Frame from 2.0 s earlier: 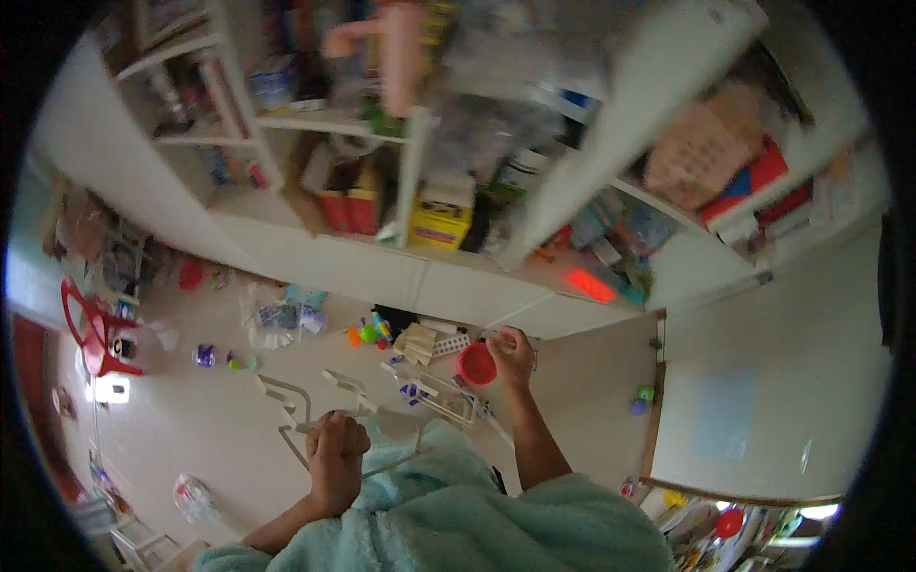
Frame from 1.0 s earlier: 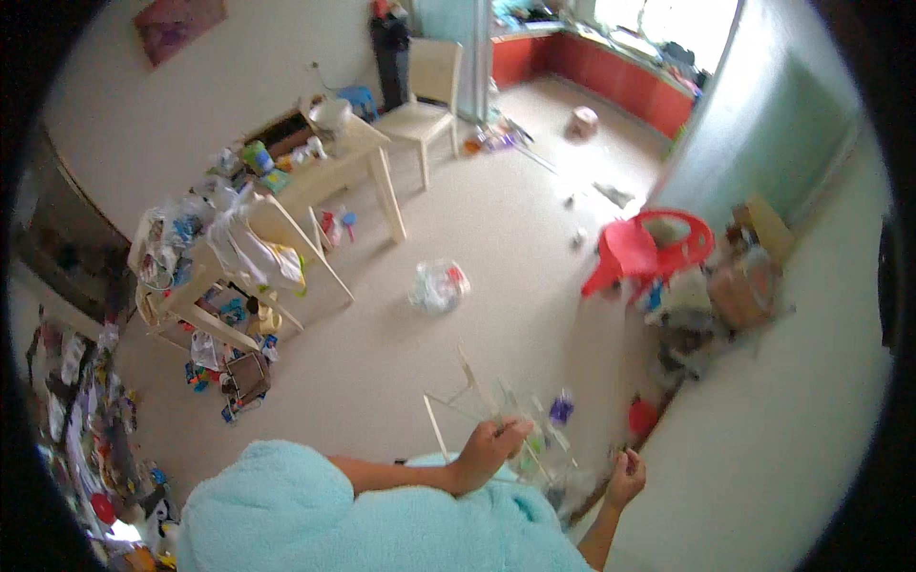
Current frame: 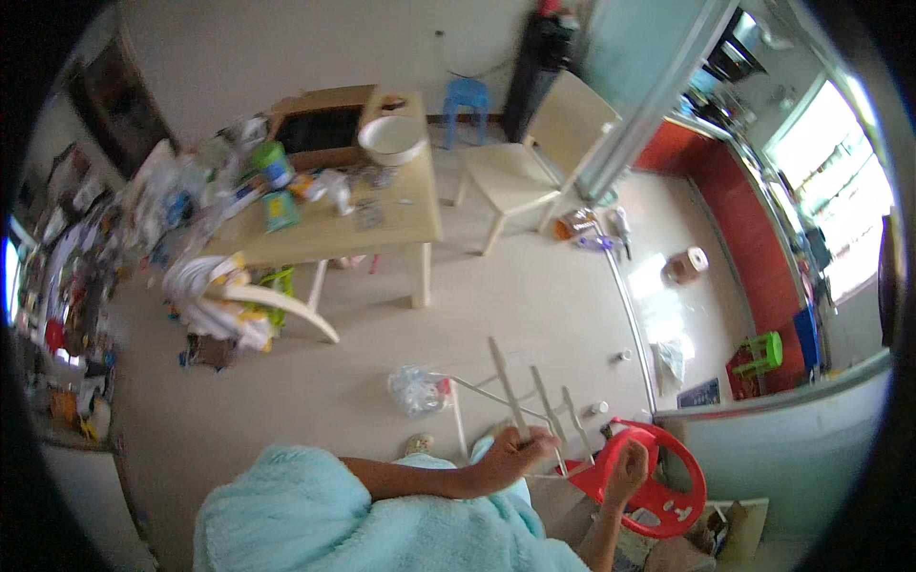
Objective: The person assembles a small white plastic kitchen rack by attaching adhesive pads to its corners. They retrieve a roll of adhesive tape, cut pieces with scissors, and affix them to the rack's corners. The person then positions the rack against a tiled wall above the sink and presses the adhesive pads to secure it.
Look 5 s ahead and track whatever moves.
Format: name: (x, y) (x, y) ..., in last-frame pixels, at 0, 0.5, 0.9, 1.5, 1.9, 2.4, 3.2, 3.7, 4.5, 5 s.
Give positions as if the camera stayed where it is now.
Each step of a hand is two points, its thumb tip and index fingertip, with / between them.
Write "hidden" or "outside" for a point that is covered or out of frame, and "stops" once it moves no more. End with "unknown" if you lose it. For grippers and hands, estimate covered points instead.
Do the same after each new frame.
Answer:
white wire rack: (518, 415) (663, 269) (720, 236) (771, 234) (785, 226) (799, 240) (799, 223) (795, 219) (794, 217) (790, 207)
left hand: (548, 436)/(535, 457) (662, 266)/(648, 275) (719, 230)/(710, 233) (771, 235)/(766, 230) (785, 225)/(781, 223) (800, 240)/(796, 237) (800, 222)/(798, 222) (795, 213)/(795, 214) (794, 208)/(794, 208) (789, 200)/(789, 202)
right hand: (627, 447)/(628, 442) (684, 319)/(684, 322) (726, 288)/(730, 279) (762, 306)/(766, 303) (785, 269)/(788, 266) (797, 287)/(797, 288) (799, 246)/(799, 245) (797, 244)/(796, 244) (787, 240)/(785, 246) (790, 235)/(788, 238)

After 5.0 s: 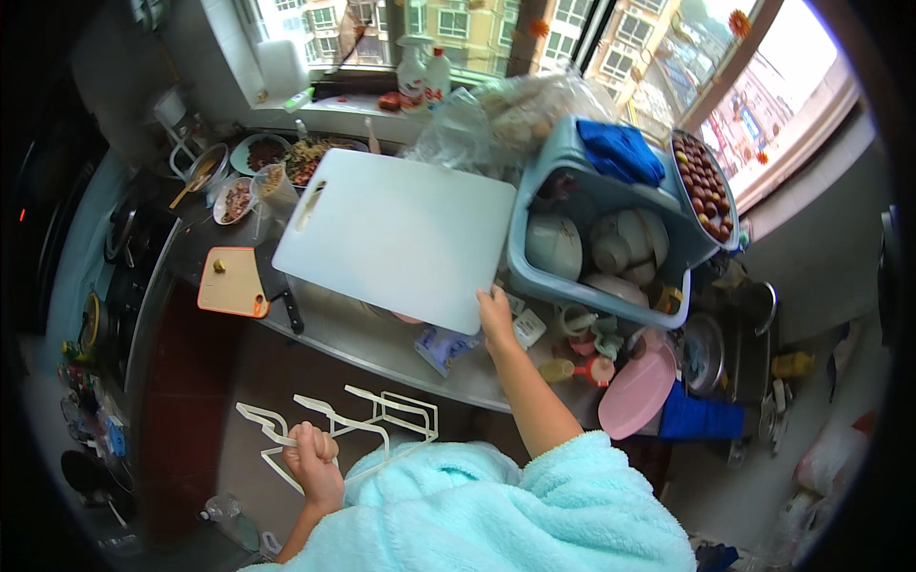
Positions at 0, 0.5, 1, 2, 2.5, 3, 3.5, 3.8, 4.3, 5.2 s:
white wire rack: (341, 429) (299, 419) (303, 413) (354, 423) (373, 426) (390, 431) (391, 431) (390, 425) (396, 420) (402, 416)
large white cutting board: (396, 236) (398, 237) (397, 238) (269, 323) (241, 404) (259, 425) (267, 416) (268, 409) (271, 407) (280, 415)
clear plastic bag: (455, 136) (455, 136) (455, 136) (455, 136) (455, 136) (424, 162) (460, 154) (417, 123) (394, 149) (394, 149)
left hand: (303, 423)/(308, 455) (283, 406)/(286, 434) (277, 395)/(283, 428) (189, 436)/(204, 406) (212, 498)/(189, 484) (252, 515)/(218, 512) (247, 500)/(215, 500) (240, 491)/(207, 487) (210, 480)/(222, 470) (221, 492)/(232, 480)
right hand: (478, 290)/(484, 284) (489, 267)/(485, 268) (470, 268)/(467, 262) (385, 359)/(363, 359) (397, 275)/(395, 273) (452, 199)/(436, 183) (484, 106)/(482, 100) (464, 91)/(472, 86) (477, 226)/(480, 212) (504, 127)/(503, 128)

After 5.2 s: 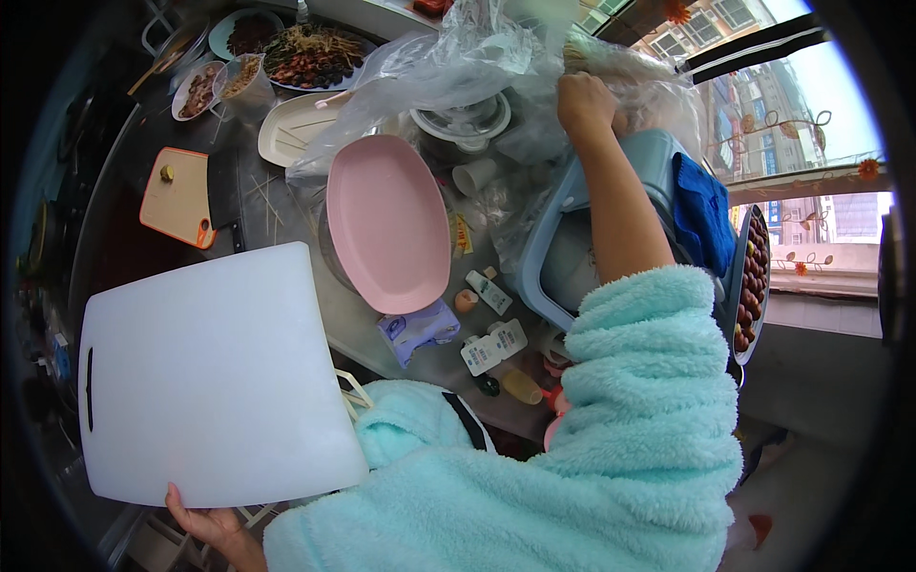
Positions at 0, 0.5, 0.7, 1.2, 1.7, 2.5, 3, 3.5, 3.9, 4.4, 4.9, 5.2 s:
white wire rack: (349, 398) (360, 396) (367, 396) hidden hidden hidden (250, 455) (314, 414) (372, 364) (378, 356) (370, 352) (351, 361)
large white cutting board: (218, 378) (221, 386) (222, 388) (221, 386) (224, 379) (211, 347) (235, 303) (300, 280) (360, 230) (372, 214) (383, 208) (389, 201)
left hand: (165, 482)/(172, 460) (172, 485)/(176, 463) (176, 487)/(180, 464) (180, 488)/(183, 466) (177, 485)/(181, 462) (167, 469)/(168, 432) (178, 400)/(183, 361) (233, 329)/(241, 311) (289, 250)/(290, 258) (302, 241)/(300, 255) (293, 253)/(312, 258) (272, 274)/(294, 271)
right hand: (569, 91)/(565, 89) (540, 121)/(546, 117) (531, 168)/(538, 172) (523, 141)/(525, 140) (545, 189)/(552, 188) (528, 184)/(529, 184) (517, 268)/(508, 255) (439, 382)/(428, 356) (464, 334)/(453, 307) (462, 306)/(451, 298) (453, 281)/(444, 281) (445, 268)/(444, 268)

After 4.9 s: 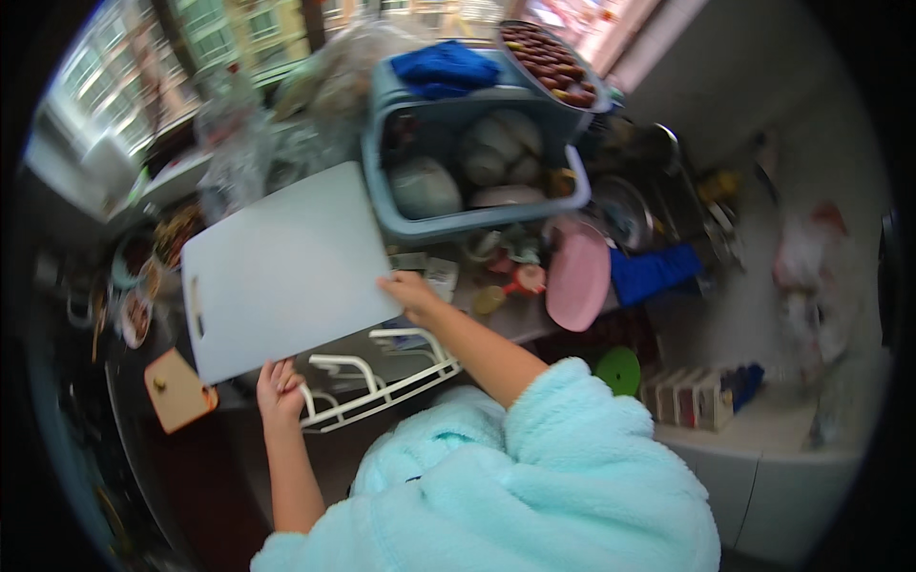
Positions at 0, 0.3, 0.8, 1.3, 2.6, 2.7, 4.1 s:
white wire rack: (375, 379) (373, 399) (386, 420) (547, 437) (721, 244) (723, 242) (679, 273)
white adhesive tape roll: hidden hidden (426, 302) (617, 381) (697, 350) (703, 341) (718, 279)
left hand: (268, 356)/(282, 349) (266, 380)/(280, 369) (275, 405)/(280, 383) (509, 413)/(522, 411) (709, 210)/(710, 233) (713, 210)/(713, 233) (651, 274)/(647, 280)
right hand: (376, 280)/(374, 286) (367, 279)/(371, 281) (420, 311)/(412, 304) (619, 382)/(610, 383) (691, 356)/(686, 354) (697, 347)/(693, 344) (705, 281)/(707, 276)

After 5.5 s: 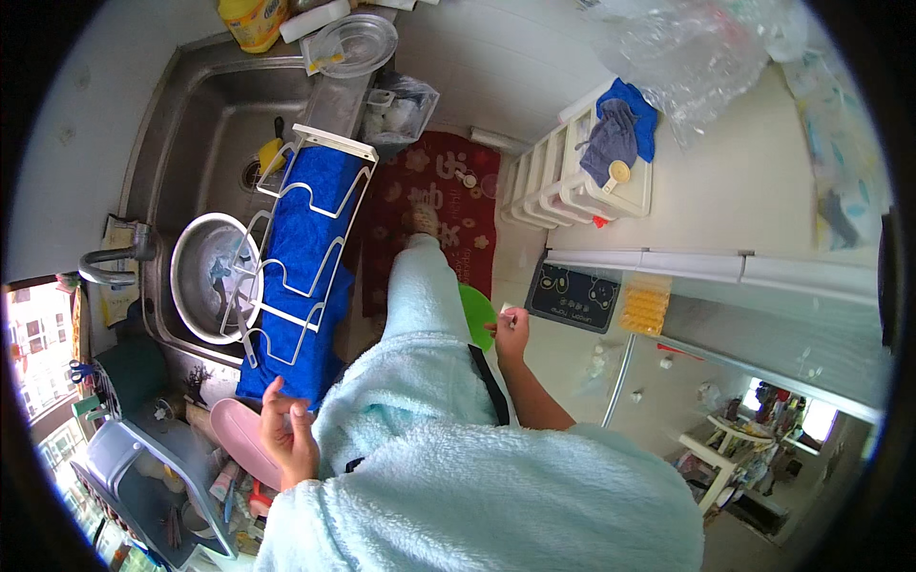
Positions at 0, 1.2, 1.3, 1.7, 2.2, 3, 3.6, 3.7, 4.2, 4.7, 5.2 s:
white adhesive tape roll: (507, 312) hidden hidden hidden (507, 288) (393, 294) (204, 334) (197, 368) (196, 444) (213, 444) (224, 441)
cream suction cup hook: (468, 180) (468, 180) (468, 180) (465, 177) (471, 150) (306, 367) (248, 500) (250, 507) (251, 542) (265, 540) (273, 535)
left hand: (298, 397)/(301, 403) (513, 299)/(503, 282) (516, 300)/(508, 284) (517, 286)/(510, 274) (514, 294)/(505, 278) (401, 311)/(373, 282) (233, 351)/(182, 314) (209, 377)/(175, 341) (258, 467)/(187, 442) (271, 462)/(204, 446) (282, 458)/(219, 448)
right hand: (500, 311)/(505, 311) (472, 212)/(471, 209) (473, 199)/(472, 194) (470, 184)/(472, 177) (495, 156)/(458, 156) (379, 370)/(351, 276) (332, 464)/(279, 357) (333, 465)/(270, 362) (330, 509)/(270, 411) (337, 513)/(287, 408) (342, 503)/(296, 411)

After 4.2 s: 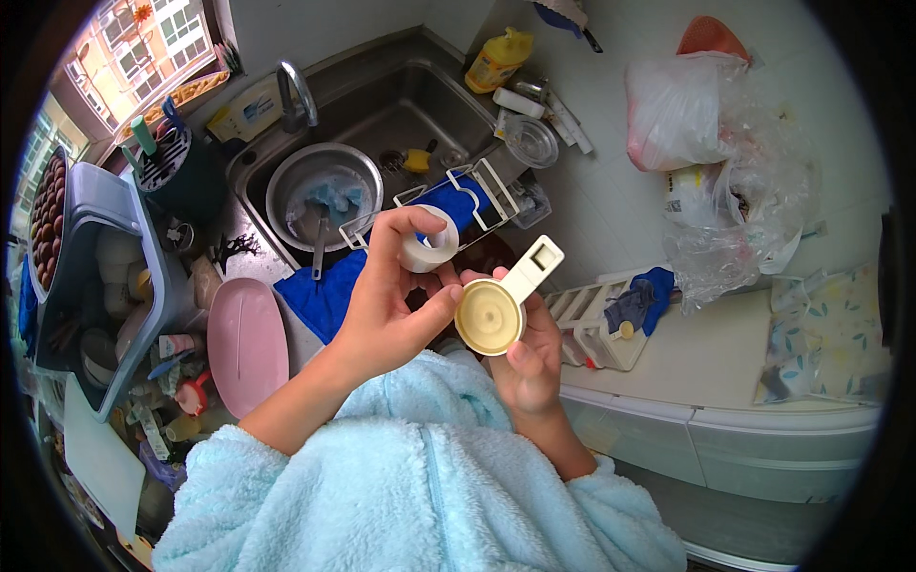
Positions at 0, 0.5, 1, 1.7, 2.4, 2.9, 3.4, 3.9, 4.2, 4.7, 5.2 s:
white adhesive tape roll: (428, 239) (437, 252) (441, 259) (451, 270) (451, 277) (446, 281) (442, 284) (467, 293) (509, 298) (570, 287) (594, 283)
cream suction cup hook: (494, 310) (490, 322) (491, 324) (499, 330) (496, 334) (501, 337) (522, 336) (556, 319) (594, 325) (624, 329) hidden
left hand: (461, 292)/(439, 228) (466, 299)/(444, 243) (467, 305)/(450, 255) (474, 314)/(454, 269) (465, 316)/(452, 274) (468, 320)/(449, 280) (464, 314)/(445, 272) (490, 318)/(476, 254) (529, 322)/(512, 283) (590, 308)/(558, 272) (609, 301)/(584, 270)
right hand: (512, 346)/(497, 268) (505, 357)/(492, 279) (504, 356)/(494, 286) (517, 357)/(496, 293) (513, 362)/(494, 299) (521, 360)/(495, 298) (554, 351)/(511, 291) (583, 327)/(547, 291) (601, 332)/(588, 320) (628, 329)/(624, 330) (614, 347)/(620, 346)

